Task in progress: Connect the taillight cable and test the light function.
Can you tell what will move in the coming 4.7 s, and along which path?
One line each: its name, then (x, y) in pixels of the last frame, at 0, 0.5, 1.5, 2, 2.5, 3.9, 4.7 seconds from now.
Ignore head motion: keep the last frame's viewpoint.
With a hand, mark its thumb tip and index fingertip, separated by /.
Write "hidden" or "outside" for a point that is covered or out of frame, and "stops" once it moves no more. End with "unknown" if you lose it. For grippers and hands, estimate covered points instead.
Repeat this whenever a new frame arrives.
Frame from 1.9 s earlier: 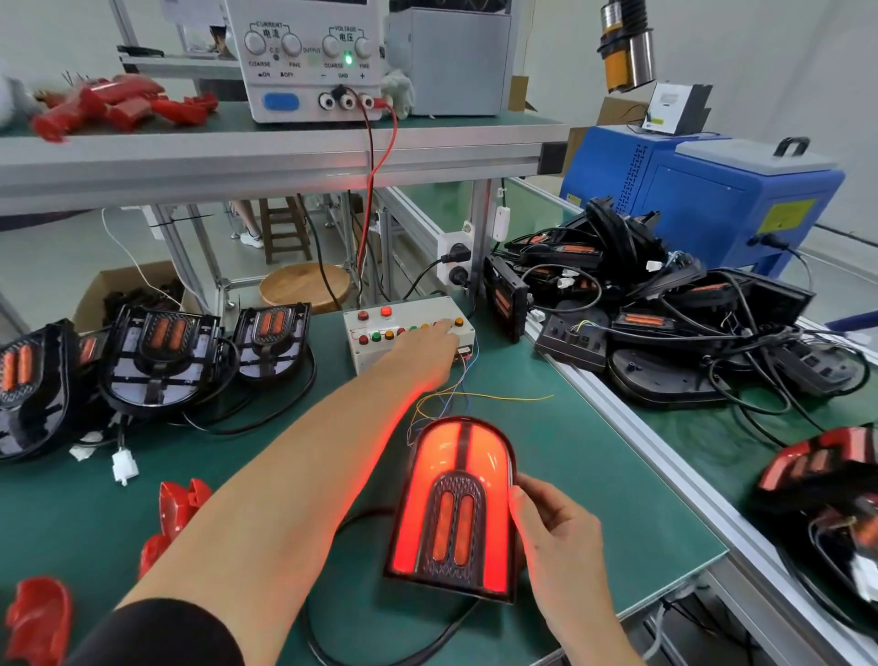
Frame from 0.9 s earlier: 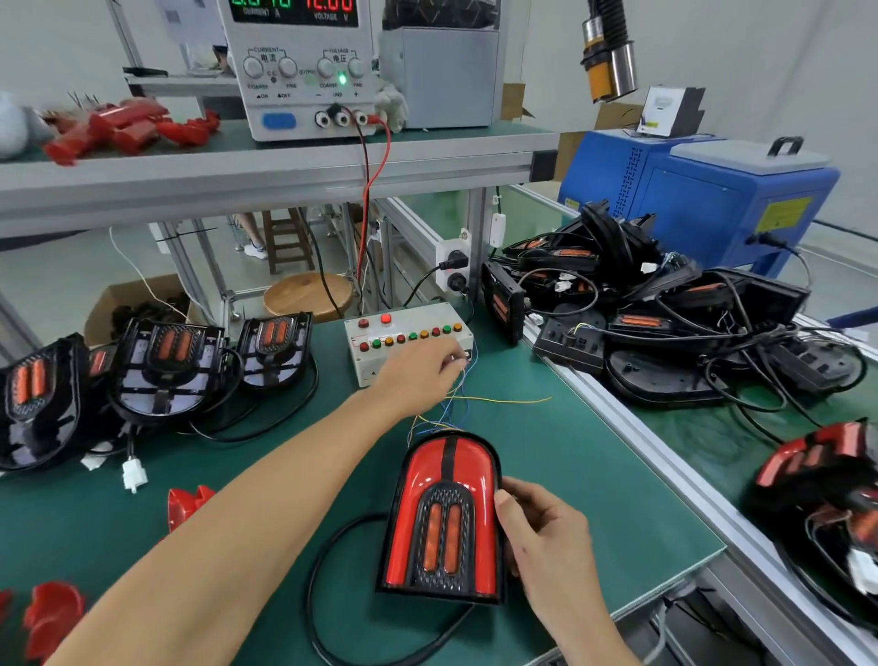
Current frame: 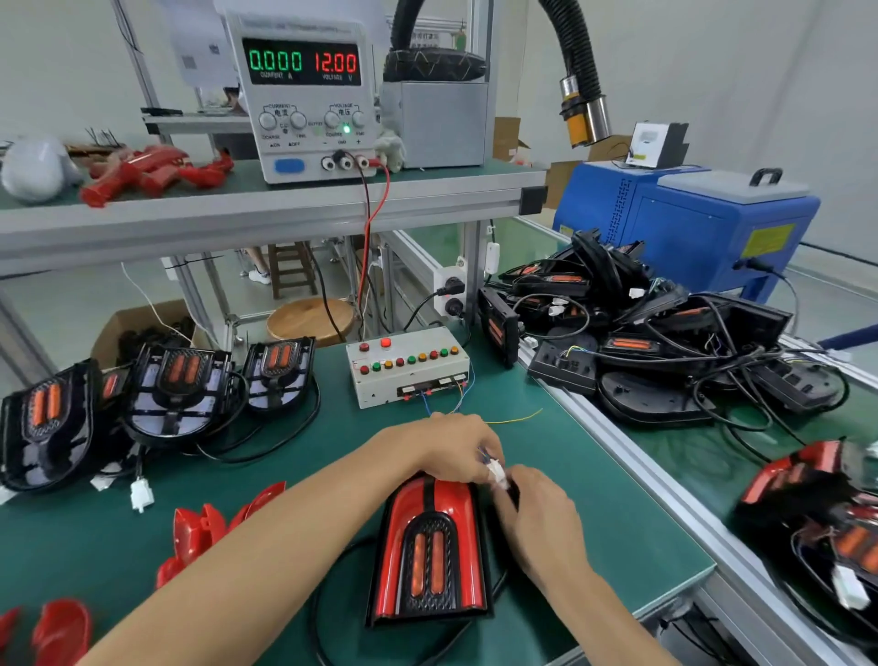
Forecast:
red and black taillight with cable: (429, 549) (429, 549) (429, 549) (429, 549) (429, 549) (429, 517) (578, 505)
white test plug with colored wires: (491, 464) (503, 467) (504, 476) (501, 456) (502, 471) stops
left hand: (496, 474)/(499, 468) (505, 468)/(509, 468) (508, 468)/(502, 477) (496, 455)/(500, 452) (420, 454)/(394, 474) (397, 513)/(417, 517) (532, 475)/(534, 459)
right hand: (492, 477)/(502, 494) (498, 480)/(507, 507) (506, 490)/(513, 520) (508, 491)/(520, 512) (512, 503)/(519, 511) (562, 534)/(544, 501) (623, 477)/(598, 469)

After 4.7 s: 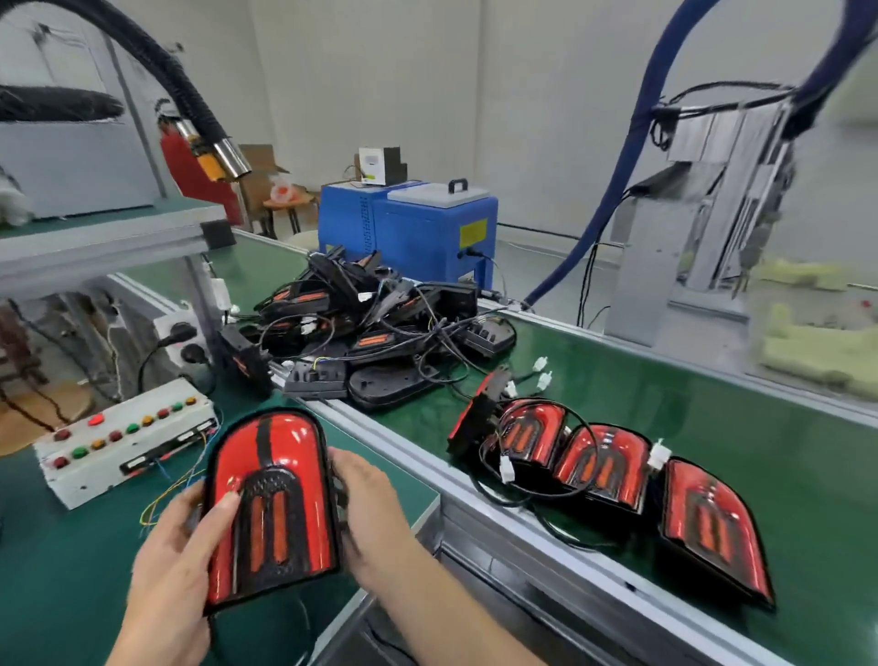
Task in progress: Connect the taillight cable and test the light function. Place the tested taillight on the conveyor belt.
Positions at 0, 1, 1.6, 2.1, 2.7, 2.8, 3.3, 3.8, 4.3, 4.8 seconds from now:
red and black taillight with cable: (270, 505) (608, 411) (581, 419) (584, 424) (580, 428) (580, 428) hidden hidden hidden hidden
left hand: (235, 497)/(235, 482) (527, 409)/(524, 406) (517, 450)/(529, 469) (499, 436)/(505, 475) (442, 475)/(463, 511) (402, 497)/(423, 533) outside outside outside outside
right hand: (326, 462)/(301, 464) (642, 401)/(618, 413) (616, 404)/(605, 430) (603, 427)/(632, 447) (541, 430)/(554, 413) (458, 458)/(461, 435) (61, 660)/outside outside outside outside

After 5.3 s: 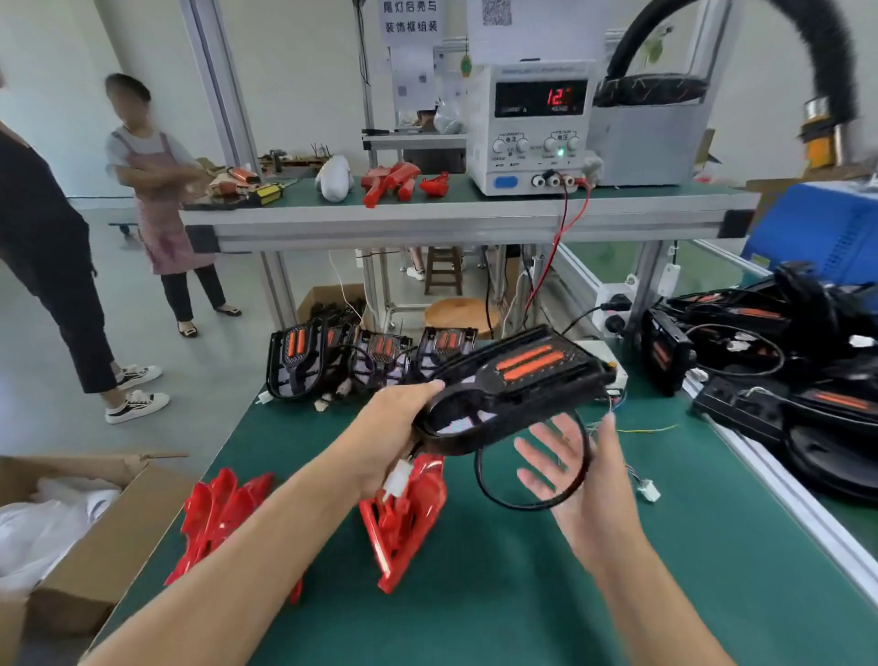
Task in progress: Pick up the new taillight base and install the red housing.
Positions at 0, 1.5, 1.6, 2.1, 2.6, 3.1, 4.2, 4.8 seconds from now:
black taillight base with cable: (510, 387) (532, 545) (533, 543) (531, 551) (531, 551) (531, 551) (550, 546) (541, 545)
curved red housing piece: hidden hidden hidden (403, 461) (501, 457) (511, 502) (527, 498) (528, 497)
left hand: (443, 386)/(465, 409) (360, 482)/(344, 508) (367, 487)/(359, 514) (379, 428)/(380, 433) (473, 426)/(474, 455) (470, 489)/(470, 499) (498, 473)/(510, 492) (484, 487)/(498, 494)
right hand: (596, 414)/(542, 415) (615, 542)/(611, 581) (616, 543)/(608, 575) (574, 525)/(570, 505) (531, 480)/(538, 473) (540, 497)/(537, 497) (565, 493)/(550, 476) (575, 488)/(560, 470)

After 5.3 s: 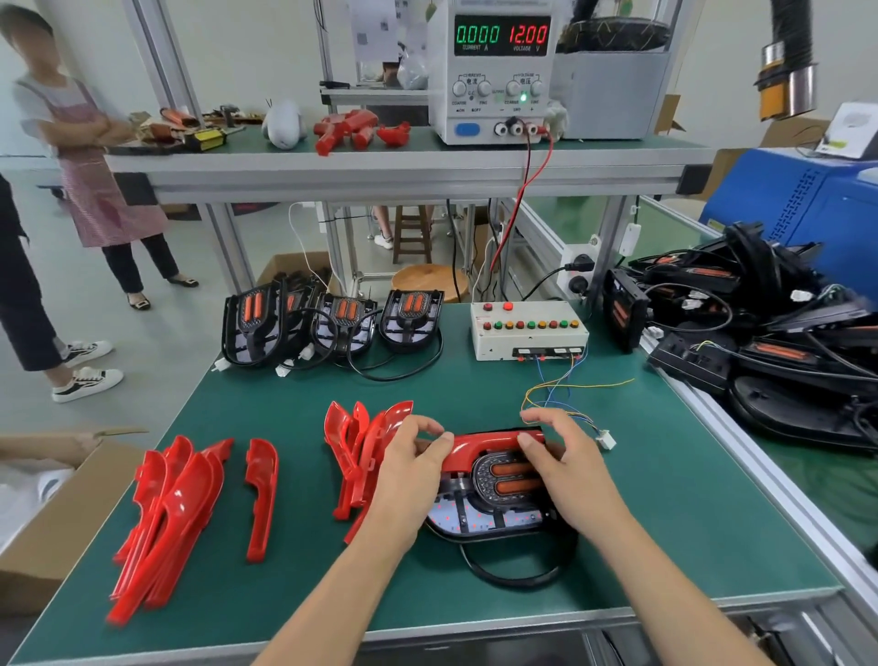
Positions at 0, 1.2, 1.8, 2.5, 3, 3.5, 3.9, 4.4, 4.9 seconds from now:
left hand: (446, 434)/(447, 435) (464, 448)/(466, 430) (465, 455)/(458, 435) (465, 468)/(451, 435) (447, 446)/(447, 435) (445, 455)/(445, 447) (445, 463)/(444, 454) (444, 461)/(444, 452) (432, 440)/(423, 429)
right hand: (520, 439)/(516, 416) (519, 444)/(520, 433) stops

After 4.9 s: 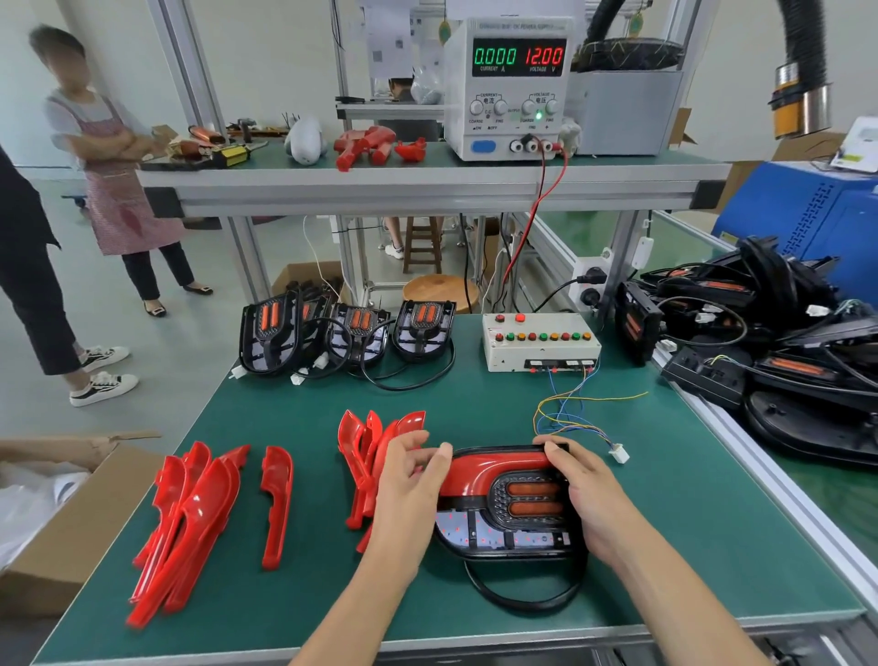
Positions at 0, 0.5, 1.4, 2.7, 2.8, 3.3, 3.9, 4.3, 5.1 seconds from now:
black taillight base with cable: (508, 503) (514, 502) (512, 498) (520, 508) (520, 509) (512, 501) (520, 492) (512, 495) (500, 476)
curved red housing piece: (491, 464) (500, 461) (483, 459) (545, 481) (544, 482) (534, 466) (533, 452) (528, 460) (522, 446)
curved red housing piece: (276, 503) (276, 503) (276, 503) (276, 503) (276, 503) (276, 503) (276, 503) (334, 490) (464, 463)
left hand: (447, 451)/(437, 439) (467, 442)/(474, 476) (484, 469)/(473, 440) (487, 425)/(491, 426) (486, 427)/(491, 426) (493, 437)/(481, 431) (448, 412)/(453, 424) (310, 478)/(273, 468) (483, 445)/(464, 440)
right hand: (542, 445)/(528, 447) (547, 445)/(533, 446) (506, 437)/(504, 414) (487, 415)/(484, 435) (486, 415)/(483, 434) (530, 455)/(513, 445) (550, 480)/(536, 493) (540, 482)/(530, 500) (529, 478)/(524, 498)

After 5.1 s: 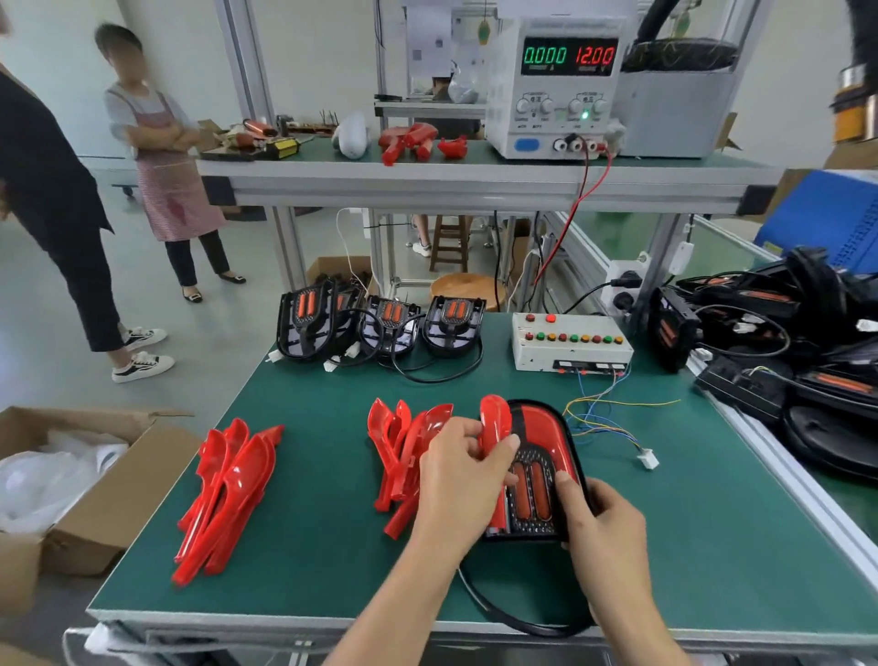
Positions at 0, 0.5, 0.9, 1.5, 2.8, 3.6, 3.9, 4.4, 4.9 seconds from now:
black taillight base with cable: (528, 471) (522, 470) (520, 471) (520, 473) (516, 474) (523, 466) (524, 481) (545, 495) (551, 502)
curved red housing piece: (551, 442) (551, 443) (550, 444) (549, 447) (548, 447) (557, 443) (561, 486) (583, 502) (578, 523)
curved red housing piece: (495, 453) (495, 439) (492, 439) (492, 446) (491, 440) (496, 433) (516, 436) (537, 448) (539, 456)
left hand: (514, 439)/(495, 432) (496, 431)/(479, 444) (495, 432)/(476, 446) (489, 459)/(480, 475) (487, 453)/(476, 432) (509, 449)/(501, 461) (520, 464)/(503, 456) (529, 458)/(512, 447) (482, 453)/(501, 448)
right hand: (557, 474)/(551, 494) (555, 475)/(547, 487) (555, 476)/(548, 484) (553, 479)/(547, 485) (552, 480)/(549, 479) (554, 478)/(537, 488) (556, 418)/(573, 387) (547, 409)/(555, 435) (562, 420)/(559, 448)

